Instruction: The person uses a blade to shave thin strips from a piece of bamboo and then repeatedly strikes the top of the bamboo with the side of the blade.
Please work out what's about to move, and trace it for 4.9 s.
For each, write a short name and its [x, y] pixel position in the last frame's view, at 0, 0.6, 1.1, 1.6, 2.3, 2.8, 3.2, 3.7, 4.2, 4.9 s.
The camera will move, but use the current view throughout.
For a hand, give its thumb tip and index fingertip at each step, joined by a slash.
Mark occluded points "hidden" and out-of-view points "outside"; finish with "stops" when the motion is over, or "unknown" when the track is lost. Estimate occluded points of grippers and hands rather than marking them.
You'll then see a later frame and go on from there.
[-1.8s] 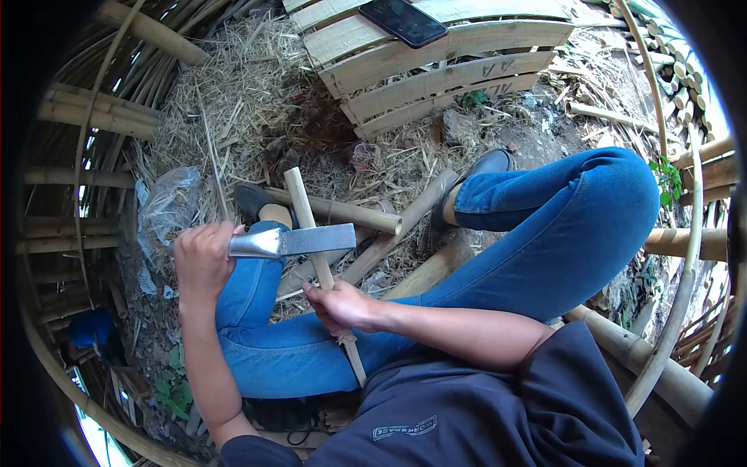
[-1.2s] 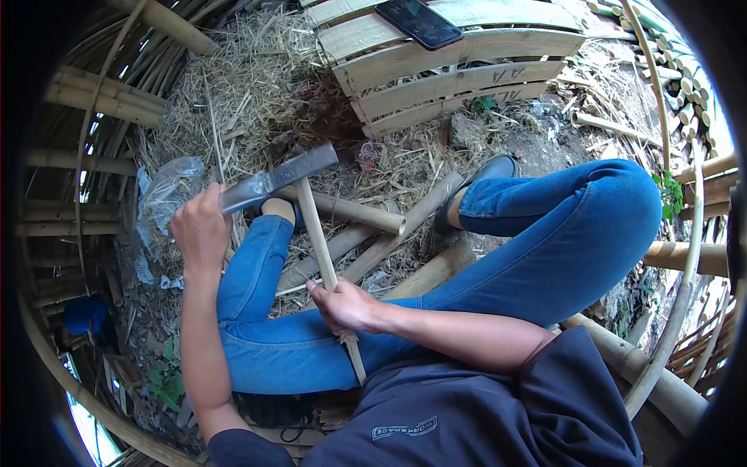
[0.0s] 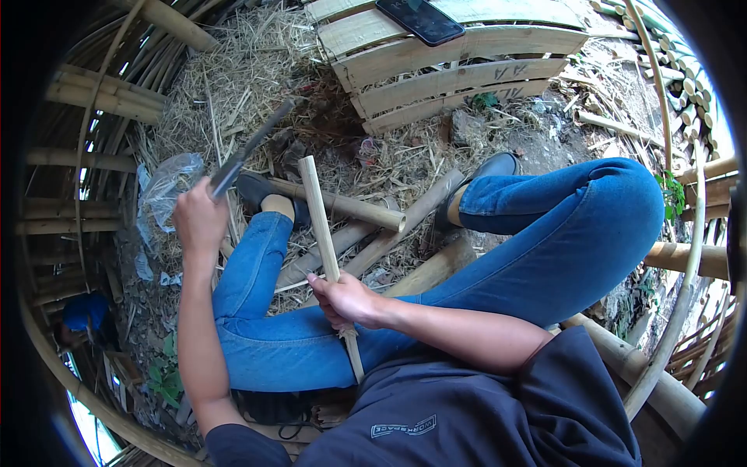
metal machete blade: [238, 160] [295, 219] [235, 182] [251, 160] [294, 221] [222, 151] [272, 220] [290, 196] [284, 222] [230, 173]
left hand: [216, 189]/[210, 190] [252, 209]/[241, 218] [210, 202]/[204, 203] [208, 183]/[205, 185] [254, 209]/[245, 217] [203, 187]/[203, 188] [232, 204]/[219, 217] [246, 196]/[241, 198] [243, 198]/[232, 208] [196, 185]/[192, 190]

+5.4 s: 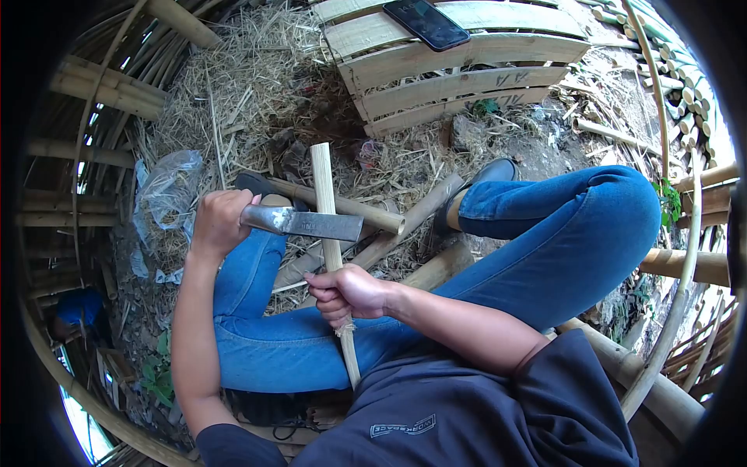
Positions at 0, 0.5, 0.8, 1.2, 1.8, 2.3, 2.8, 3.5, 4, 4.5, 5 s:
metal machete blade: [292, 221] [258, 160] [271, 219] [299, 230] [255, 183] [295, 231] [257, 173] [303, 224] [251, 167] [309, 235] [258, 173]
left hand: [257, 200]/[242, 210] [219, 171]/[210, 181] [235, 192]/[219, 205] [267, 206]/[251, 213] [216, 187]/[202, 197] [253, 212]/[241, 223] [208, 187]/[203, 185] [252, 209]/[249, 213] [208, 182]/[202, 186] [270, 228]/[258, 237] [217, 195]/[213, 191]
right hand: [306, 273]/[336, 292] [303, 291]/[336, 306] [307, 279]/[337, 297] [310, 270]/[332, 291] [302, 278]/[330, 299] [307, 262]/[332, 284] [307, 265]/[335, 286] [312, 263]/[334, 284] [308, 267]/[333, 288] [313, 264]/[327, 288] [314, 264]/[330, 286]

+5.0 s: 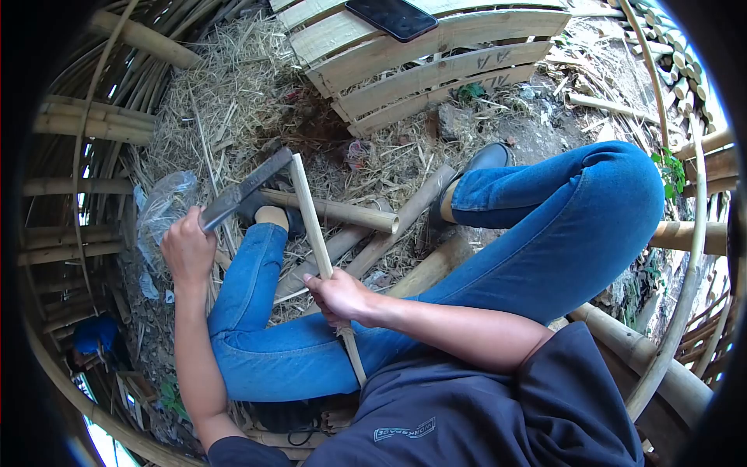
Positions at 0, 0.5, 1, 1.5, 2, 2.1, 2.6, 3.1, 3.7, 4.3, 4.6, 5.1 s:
metal machete blade: [240, 191] [285, 247] [226, 180] [277, 249] [226, 186] [220, 193] [296, 243] [255, 177] [296, 247] [286, 224] [249, 181] [294, 243]
pale split bamboo stick: [326, 270] [326, 270] [320, 274] [327, 270] [320, 275] [326, 273] [325, 272] [317, 280] [324, 274] [319, 278] [316, 283] [322, 271]
left hand: [203, 219]/[199, 215] [241, 239]/[230, 252] [191, 216]/[187, 216] [239, 238]/[227, 248] [196, 210]/[192, 213] [197, 214]/[191, 220] [257, 229]/[248, 235] [213, 197]/[209, 200] [252, 228]/[241, 237] [250, 210]/[236, 225] [210, 198]/[206, 200] [248, 222]/[236, 235]
right hand: [304, 275]/[323, 295] [306, 271]/[323, 294] [300, 281]/[318, 306] [301, 275]/[326, 292] [294, 284]/[323, 302] [298, 277]/[328, 296] [296, 281]/[328, 295] [292, 294]/[322, 307] [296, 283]/[327, 299] [294, 299]/[325, 307] [290, 303]/[324, 310] [296, 286]/[329, 297]

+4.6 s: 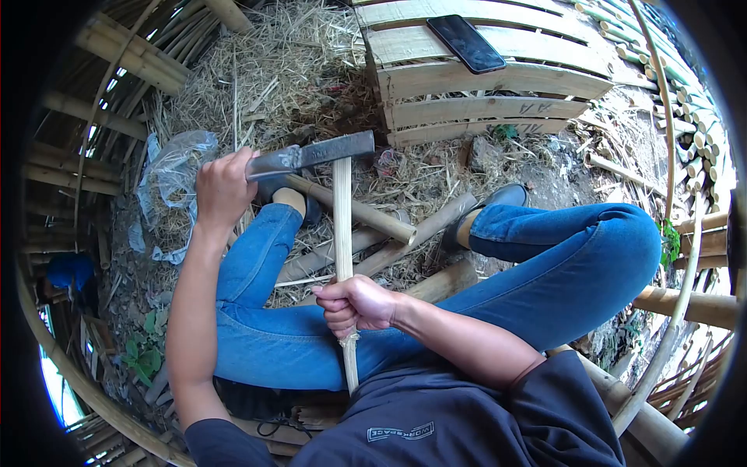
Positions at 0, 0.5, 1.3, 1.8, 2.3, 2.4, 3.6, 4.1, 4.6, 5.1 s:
metal machete blade: [301, 155] [333, 228] [320, 176] [323, 221] [325, 207] [318, 191] [332, 221] [299, 154] [322, 231] [311, 187]
pale split bamboo stick: [344, 272] [352, 263] [345, 270] [350, 268] [346, 272] [345, 274] [359, 263] [350, 265] [356, 263] [349, 268]
left hand: [255, 159]/[250, 161] [291, 195]/[275, 204] [276, 169]/[267, 174] [287, 186]/[269, 198] [291, 177]/[275, 188] [281, 168]/[268, 179] [288, 191]/[277, 200] [245, 163]/[241, 160] [277, 206]/[264, 214] [256, 184]/[255, 180]
right hand: [313, 286]/[346, 301] [322, 272]/[353, 289] [313, 285]/[346, 297] [319, 280]/[350, 294] [316, 297]/[350, 305] [315, 299]/[348, 307] [328, 272]/[355, 290] [320, 277]/[346, 294] [324, 270]/[351, 288] [318, 279]/[345, 296]

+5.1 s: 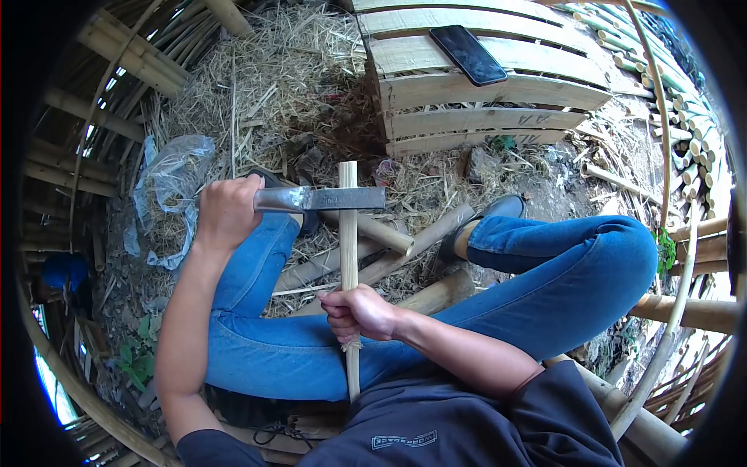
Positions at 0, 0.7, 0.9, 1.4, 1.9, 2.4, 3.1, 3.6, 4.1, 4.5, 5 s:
metal machete blade: [312, 198] [312, 232] [330, 257] [335, 235] [296, 155] [322, 240] [307, 202] [257, 172] [325, 257] [320, 229] [290, 202]
left hand: [256, 193]/[254, 190] [271, 204]/[253, 214] [294, 232]/[276, 239] [293, 210]/[280, 216] [249, 169]/[244, 171] [282, 225]/[266, 226] [260, 189]/[257, 189] [230, 193]/[219, 191] [291, 235]/[271, 242] [271, 215]/[269, 214] [257, 196]/[244, 205]

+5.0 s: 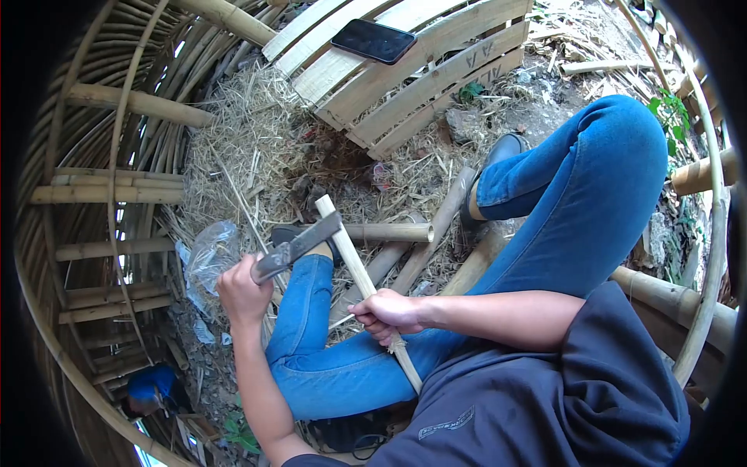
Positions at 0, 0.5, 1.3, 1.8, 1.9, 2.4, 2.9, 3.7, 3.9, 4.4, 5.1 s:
metal machete blade: [291, 250] [317, 261] [310, 266] [329, 266] [319, 247] [276, 213] [349, 275] [336, 256] [311, 241] [281, 255] [320, 266]
left hand: [263, 258]/[256, 269] [279, 260]/[273, 271] [274, 258]/[264, 271] [289, 257]/[283, 266] [278, 252]/[274, 258] [246, 244]/[243, 250] [304, 269]/[298, 279] [291, 263]/[288, 265] [270, 251]/[267, 253] [252, 268]/[247, 275] [282, 261]/[277, 271]

